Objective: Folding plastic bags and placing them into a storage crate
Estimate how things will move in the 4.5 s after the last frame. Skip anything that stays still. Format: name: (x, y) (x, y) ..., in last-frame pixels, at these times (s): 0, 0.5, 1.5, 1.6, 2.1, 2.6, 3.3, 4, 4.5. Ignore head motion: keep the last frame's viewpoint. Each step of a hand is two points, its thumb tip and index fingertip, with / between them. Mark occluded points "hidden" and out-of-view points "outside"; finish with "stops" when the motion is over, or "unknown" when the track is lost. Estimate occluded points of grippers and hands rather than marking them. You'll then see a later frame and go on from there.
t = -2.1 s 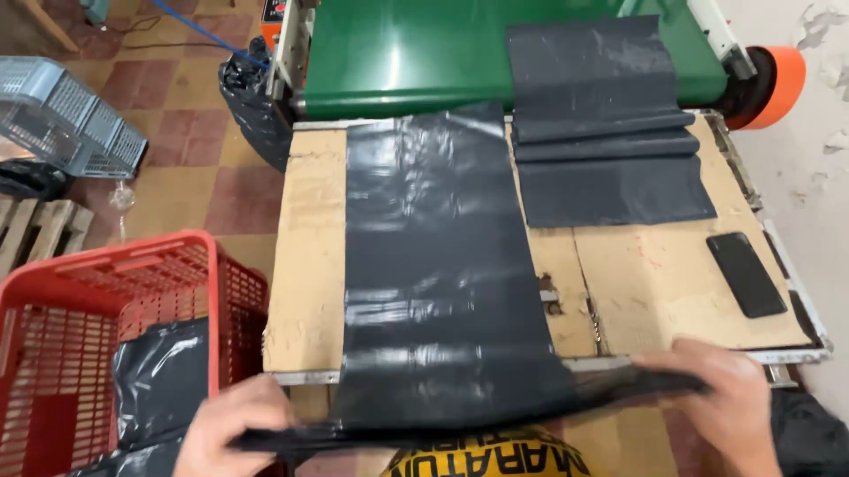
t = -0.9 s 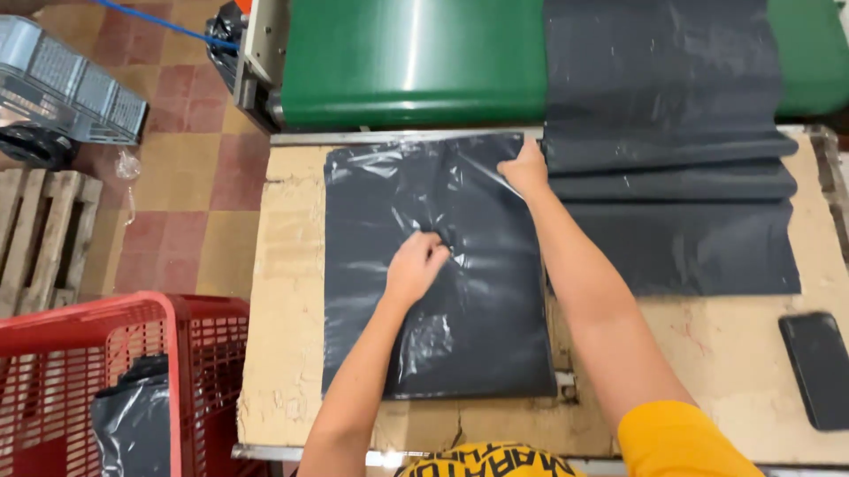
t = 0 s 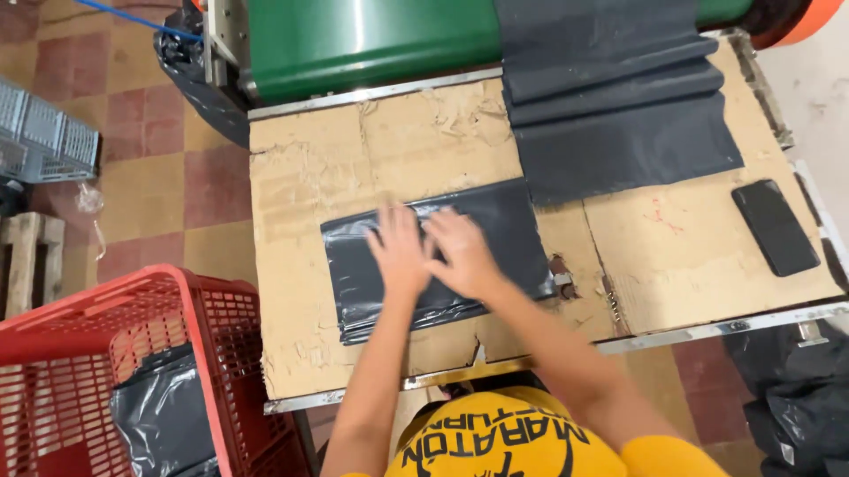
black plastic bag: (438, 258) (434, 249) (396, 288) (397, 270) (403, 290) stops
black plastic bag: (617, 93) (617, 93) (617, 93) (606, 63) (660, 54) (671, 174) (792, 278) (760, 186) (711, 128)
left hand: (417, 236)/(399, 207) (382, 330)/(374, 316) (390, 263)/(372, 247) (457, 257)/(447, 245) (663, 226)/(650, 216) (502, 258)/(516, 263) (589, 371)/(552, 337) (545, 142)/(534, 130) (533, 111)/(528, 128)
right hand: (430, 270)/(434, 228) (420, 315)/(410, 273) (680, 137)/(708, 126) (687, 115)/(721, 108) (688, 101)/(695, 96) (760, 267)/(762, 251) (831, 337)/(844, 309) (814, 124)/(809, 125) (697, 56)/(717, 66)

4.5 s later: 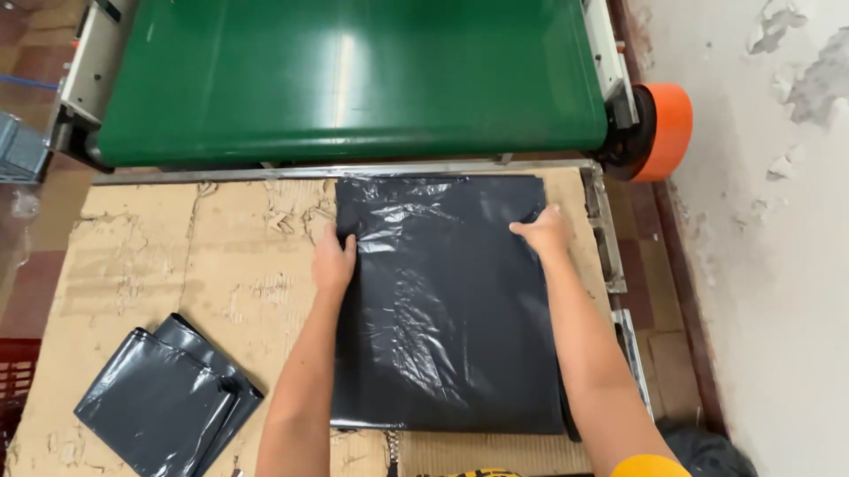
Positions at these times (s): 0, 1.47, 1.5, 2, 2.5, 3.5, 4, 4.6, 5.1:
black plastic bag: (166, 400) (166, 400) (166, 400) (166, 400) (166, 400) (166, 400) (166, 400) (166, 400) (146, 396)
black plastic bag: (448, 305) (156, 199) (156, 199) (156, 199) (156, 199) (441, 374) (445, 407) (489, 398) (419, 415)
left hand: (353, 227)/(360, 239) (110, 87)/(80, 77) (115, 81)/(85, 69) (110, 25)/(95, 13) (121, 79)/(88, 38) (346, 431)/(355, 402) outside/(384, 469) (443, 343)/(429, 349) (205, 387)/(208, 368)
right hand: (506, 204)/(525, 217) (298, 301)/(302, 271) (298, 301)/(302, 271) unknown

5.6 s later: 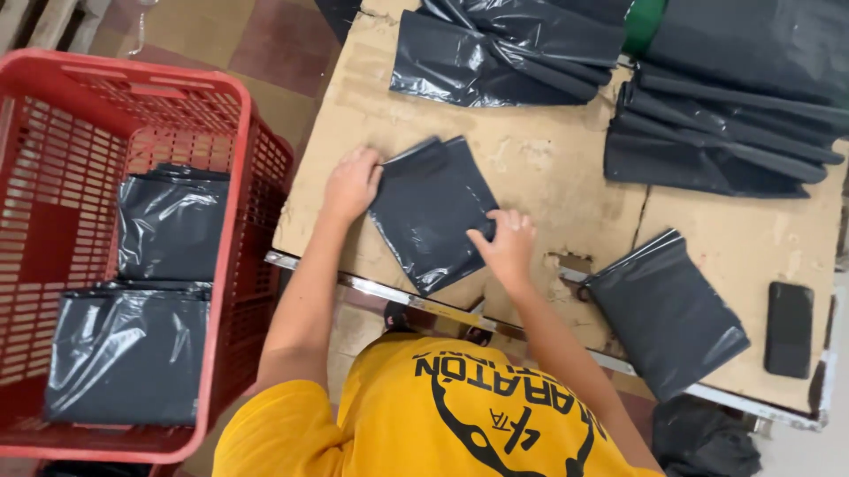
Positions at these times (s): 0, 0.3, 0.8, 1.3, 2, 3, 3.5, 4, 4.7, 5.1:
black plastic bag: (431, 213) (448, 211) (477, 236) (711, 314) (668, 310) (119, 374) (110, 384) hidden hidden hidden
black plastic bag: (667, 314) (667, 314) (667, 314) (706, 320) (664, 314) (138, 359) (111, 389) hidden hidden hidden
long crinkled black plastic bags: (504, 46) (504, 46) (504, 46) (504, 46) (504, 46) (504, 46) (504, 46) (504, 46) outside outside
left hand: (381, 168)/(381, 163) (406, 166)/(397, 164) (465, 209)/(448, 195) (672, 272)/(645, 262) (637, 264)/(628, 247) outside (75, 337)/(68, 330) (209, 279)/(200, 264) (526, 170)/(531, 166) (516, 147)/(520, 143)
right hand: (471, 231)/(489, 216) (507, 229)/(514, 224) (515, 272)/(547, 258) (733, 364)/(758, 367) (696, 346)/(740, 345) (188, 330)/(165, 300) (239, 326)/(219, 294) (586, 115)/(617, 109) (537, 100)/(548, 84) (567, 88)/(572, 70)

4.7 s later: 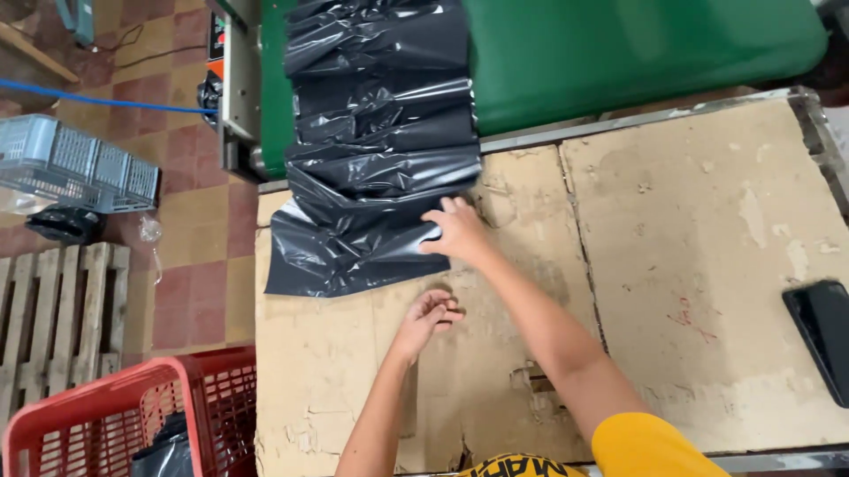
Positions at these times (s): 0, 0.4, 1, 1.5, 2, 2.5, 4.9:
long crinkled black plastic bags: (378, 139) (385, 149) (404, 239) (403, 229) (396, 230) (389, 254) (392, 172)
left hand: (444, 306)/(449, 295) (422, 291)/(427, 281) (355, 327)/(342, 309) (410, 308)/(408, 296) (419, 403)/(418, 402) outside/(469, 469) unknown
right hand: (418, 243)/(425, 219) (408, 260)/(403, 245) (491, 371)/(491, 332) (500, 374)/(486, 353) unknown

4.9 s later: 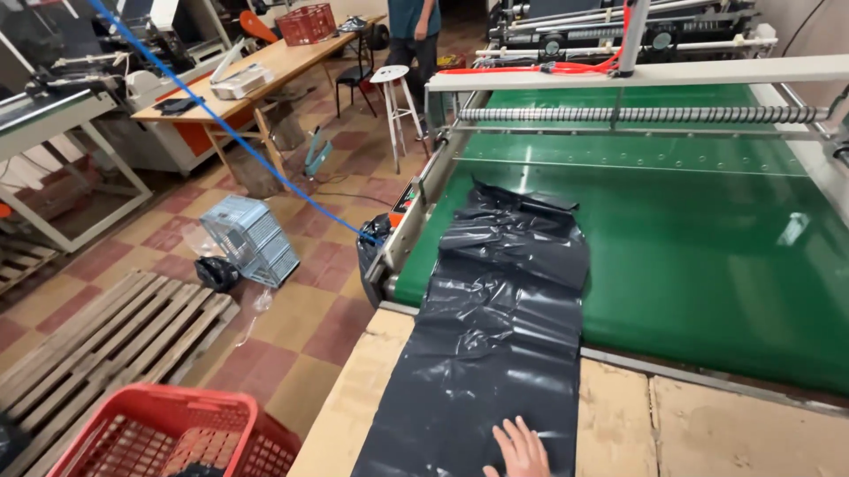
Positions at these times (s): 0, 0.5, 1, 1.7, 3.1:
long crinkled black plastic bags: (488, 338) (488, 338) (488, 338) (497, 343) (488, 401)

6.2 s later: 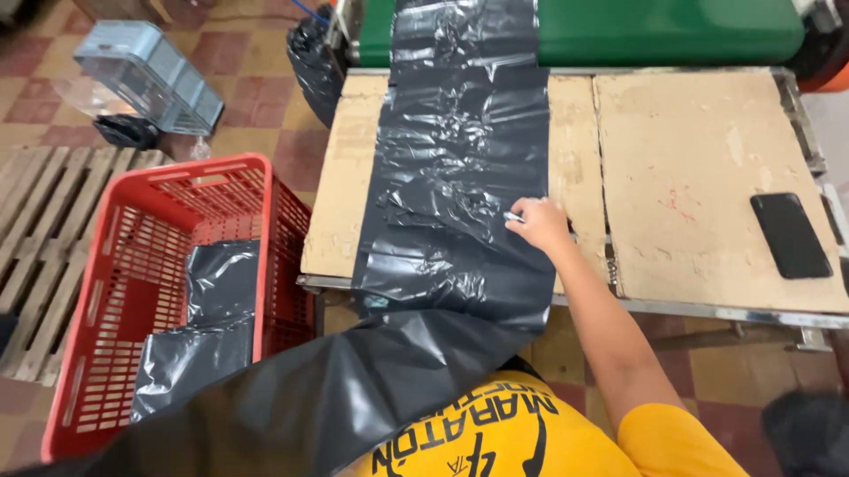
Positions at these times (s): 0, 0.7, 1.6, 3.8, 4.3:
long loose black plastic bag: (318, 397) (392, 313) (347, 270) (424, 82) (444, 121)
left hand: outside/(138, 443) (382, 276)/(360, 253) (300, 226)/(304, 208) unknown
right hand: (505, 223)/(514, 212) (375, 259)/(371, 254) (389, 269)/(397, 256) outside (521, 11)/outside

